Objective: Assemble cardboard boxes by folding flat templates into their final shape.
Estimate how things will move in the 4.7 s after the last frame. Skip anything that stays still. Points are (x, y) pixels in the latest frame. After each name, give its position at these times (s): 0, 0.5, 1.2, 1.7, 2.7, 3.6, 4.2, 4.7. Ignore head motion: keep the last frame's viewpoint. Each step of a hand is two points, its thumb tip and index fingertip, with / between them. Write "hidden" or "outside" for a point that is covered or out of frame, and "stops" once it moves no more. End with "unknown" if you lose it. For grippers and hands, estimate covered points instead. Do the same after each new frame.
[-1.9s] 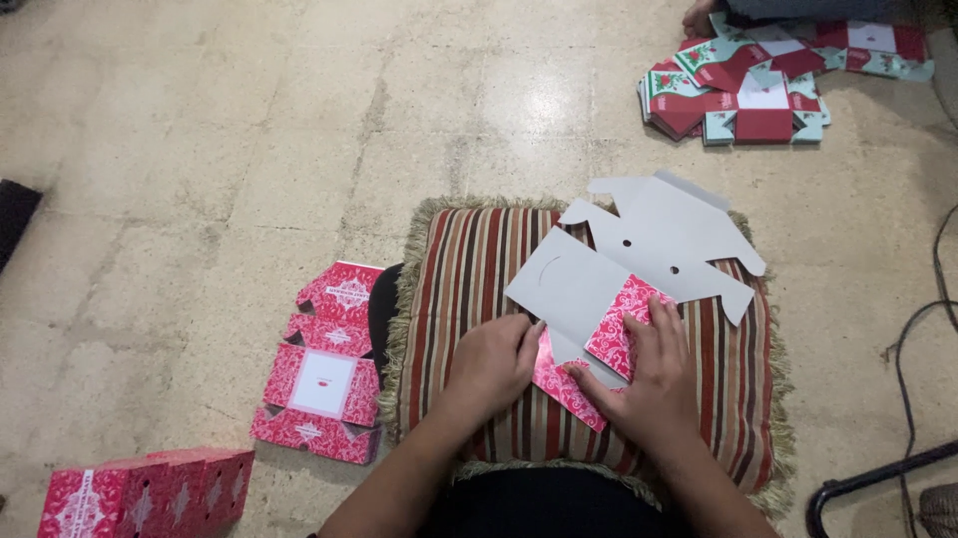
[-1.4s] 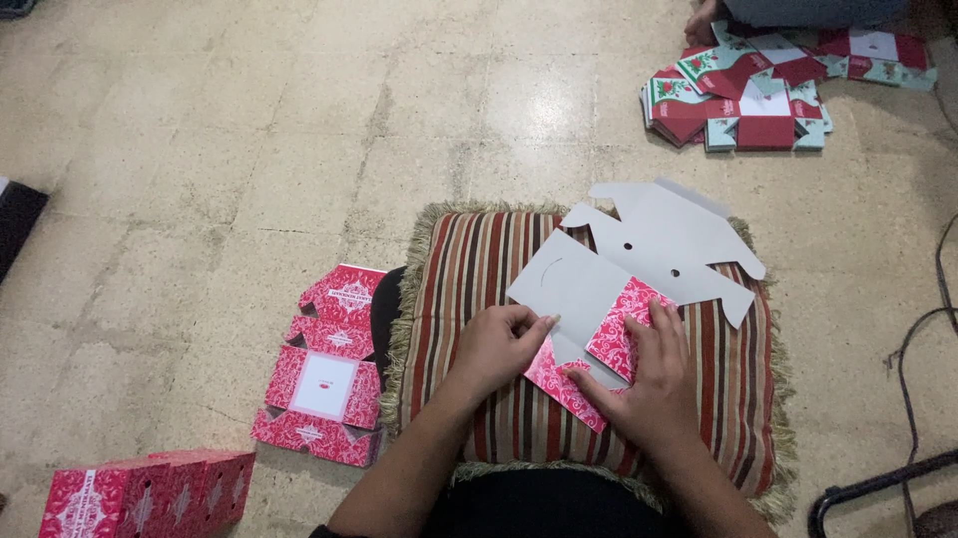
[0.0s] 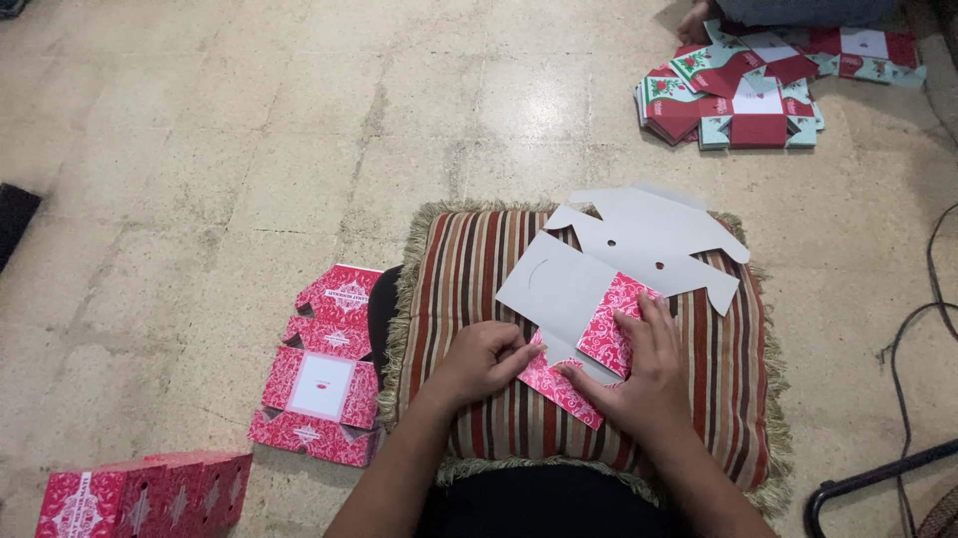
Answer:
left hand: (538, 351)/(508, 364) (536, 358)/(507, 371) (523, 286)/(491, 268) (583, 320)/(593, 299) (588, 265)/(579, 272) (581, 268)/(558, 290) (574, 277)/(555, 302) (576, 292)/(548, 311)
right hand: (566, 375)/(613, 317) (567, 372)/(614, 318) (563, 375)/(618, 318) (566, 378)/(631, 299) (567, 376)/(609, 307) stops

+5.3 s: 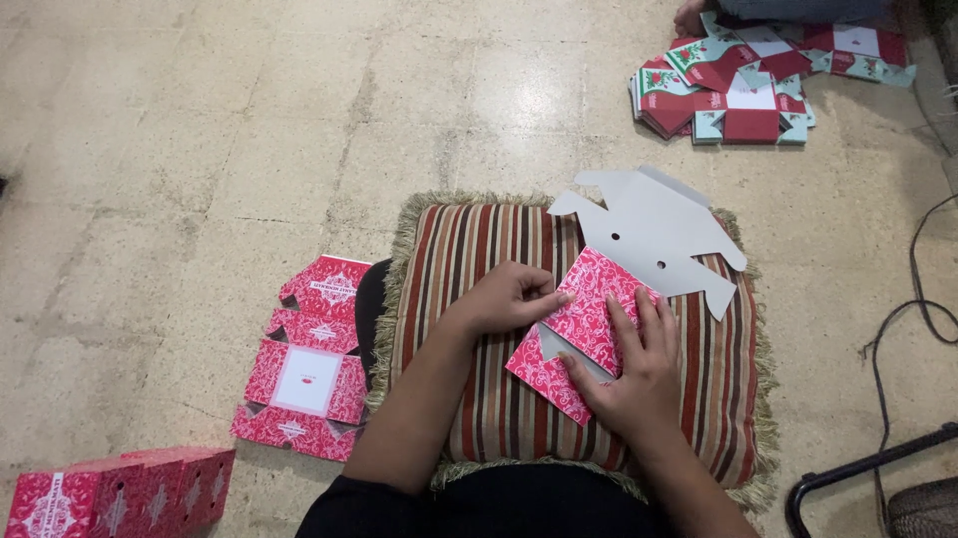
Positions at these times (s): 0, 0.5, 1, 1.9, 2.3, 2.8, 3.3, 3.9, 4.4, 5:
pink patterned cardboard box template: (615, 285) (618, 286) (618, 283) (621, 284) (621, 283) (625, 283) (627, 280) (624, 272) (631, 266) (631, 266)
left hand: (568, 302)/(537, 313) (562, 308)/(538, 324) (561, 318)/(538, 327) (561, 321)/(538, 327) (557, 317)/(536, 322) (563, 329)/(538, 317) (560, 295)/(553, 308) (565, 294)/(555, 290) (556, 320)/(544, 273) (600, 377)/(577, 340)
right hand: (567, 359)/(610, 297) (566, 362)/(613, 298) (566, 363)/(613, 298) (568, 357)/(615, 296) (568, 359)/(615, 296) (574, 357)/(625, 295) (600, 344)/(643, 300) (633, 340)/(658, 297) (628, 341)/(672, 305) (641, 362)/(670, 296)

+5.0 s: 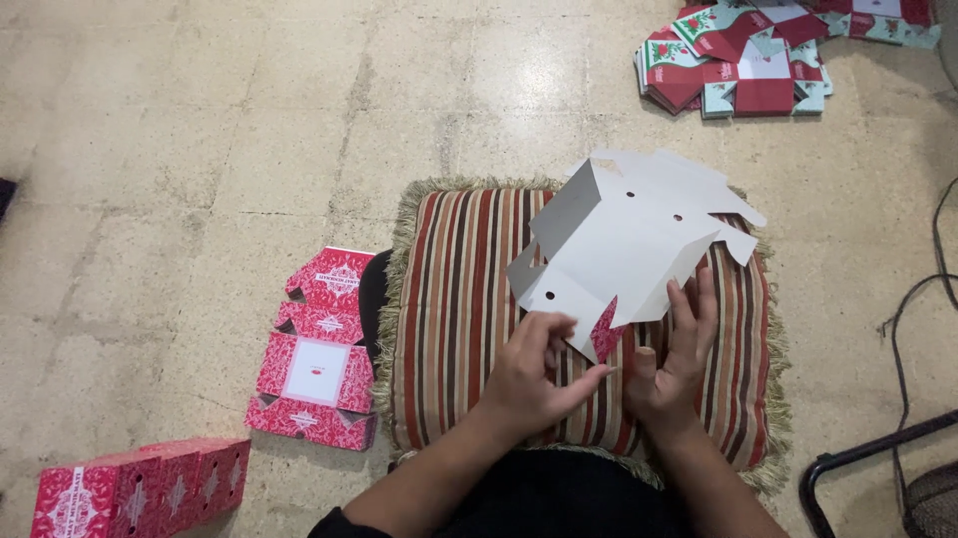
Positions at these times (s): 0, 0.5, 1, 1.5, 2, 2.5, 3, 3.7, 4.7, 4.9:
pink patterned cardboard box template: (629, 250) (621, 243) (568, 241) (571, 237) (591, 233) (589, 267) (591, 261) (609, 252) (586, 242) (582, 242)
left hand: (599, 365)/(574, 328) (570, 338)/(587, 327) (570, 331)/(565, 304) (569, 332)/(578, 315) (541, 357)/(552, 348) (545, 352)/(550, 343) (551, 351)/(565, 335) (559, 316)/(579, 299) (549, 329)/(562, 309) (555, 331)/(564, 322)
right hand: (640, 348)/(670, 280) (595, 373)/(634, 291) (570, 441)/(607, 314) (561, 426)/(598, 321) (609, 352)/(675, 313) (608, 355)/(610, 332) (619, 324)/(630, 295) (625, 317)/(636, 296) (657, 351)/(699, 284) (604, 351)/(655, 283)

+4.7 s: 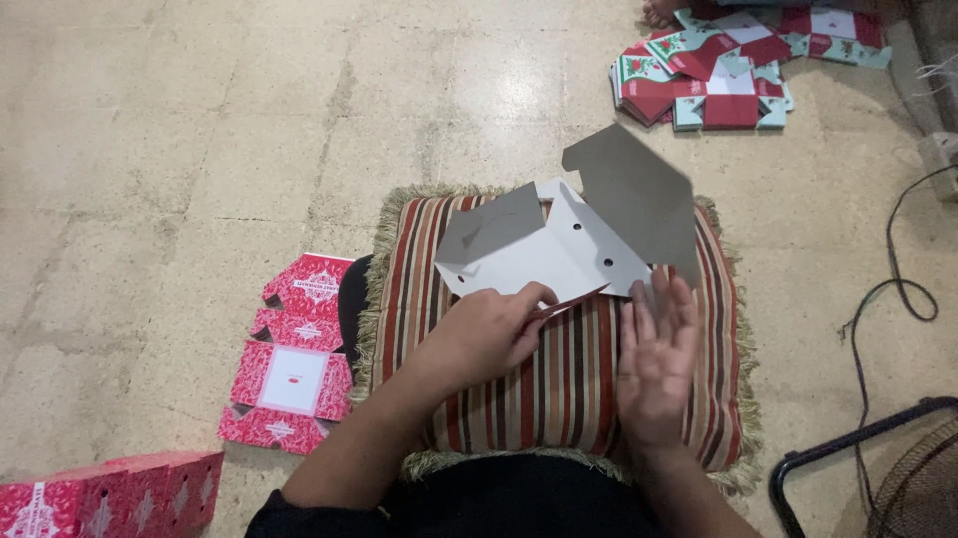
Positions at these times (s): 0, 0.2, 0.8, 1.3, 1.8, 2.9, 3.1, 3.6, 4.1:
pink patterned cardboard box template: (572, 242) (568, 242) (573, 251) (572, 258) (555, 272) (528, 287) (529, 288) (524, 284) (508, 286)
left hand: (537, 326)/(549, 307) (543, 327)/(552, 319) (557, 329)/(544, 315) (601, 343)/(580, 314) (512, 382)/(508, 310) (560, 402)/(545, 368) (541, 396)/(529, 378) (545, 401)/(544, 357) (557, 356)/(532, 355)
right hand: (639, 344)/(678, 281) (590, 346)/(637, 281) (561, 350)/(582, 298) (534, 365)/(601, 291) (582, 373)/(591, 318) (570, 388)/(571, 364) (575, 391)/(571, 373) (586, 413)/(605, 397) (606, 429)/(600, 363)

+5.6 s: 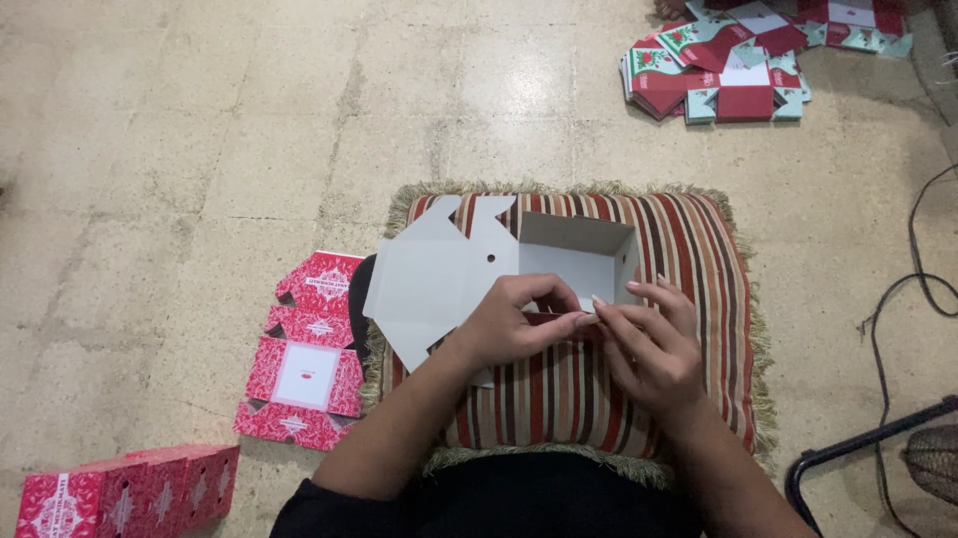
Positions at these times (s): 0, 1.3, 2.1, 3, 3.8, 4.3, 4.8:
pink patterned cardboard box template: (512, 279) (508, 281) (538, 266) (542, 257) (538, 253) (547, 259) (553, 254)
left hand: (586, 323)/(583, 316) (581, 331)/(580, 306) (465, 329)/(453, 355) (503, 332)/(493, 317) (476, 331)/(482, 292) (552, 358)/(547, 308) (549, 344)/(559, 284)
right hand: (603, 320)/(595, 304) (588, 334)/(587, 328) (573, 356)/(579, 349) (569, 354)/(574, 344) (585, 343)/(588, 335) (582, 343)/(581, 333) (585, 352)/(583, 350)

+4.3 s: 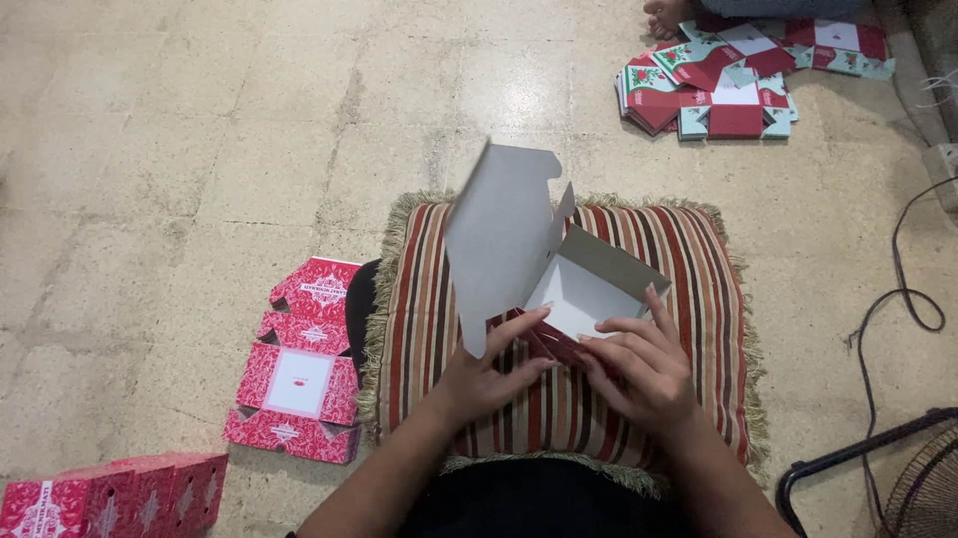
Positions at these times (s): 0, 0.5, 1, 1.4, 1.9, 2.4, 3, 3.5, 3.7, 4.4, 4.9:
pink patterned cardboard box template: (546, 269) (552, 265) (550, 266) (543, 265) (543, 267) (553, 266) (582, 293) (546, 283) (556, 282) (557, 286) (603, 276)
left hand: (550, 367)/(546, 316) (547, 352)/(558, 293) (556, 358)/(552, 295) (552, 322)/(533, 298) (559, 323)/(549, 301) (551, 331)/(554, 307) (536, 317)/(556, 290) (492, 291)/(512, 256) (505, 289)/(521, 259) (500, 304)/(508, 263) (481, 379)/(477, 269)
right hand: (580, 352)/(579, 342) (583, 361)/(581, 358) (585, 353)/(582, 349) (587, 353)/(583, 346) (585, 348)/(584, 342) (587, 347)/(584, 340) (572, 383)/(616, 338) (688, 329)/(660, 273) (642, 334)/(626, 291) (636, 303)/(703, 272) (664, 301)/(671, 325)

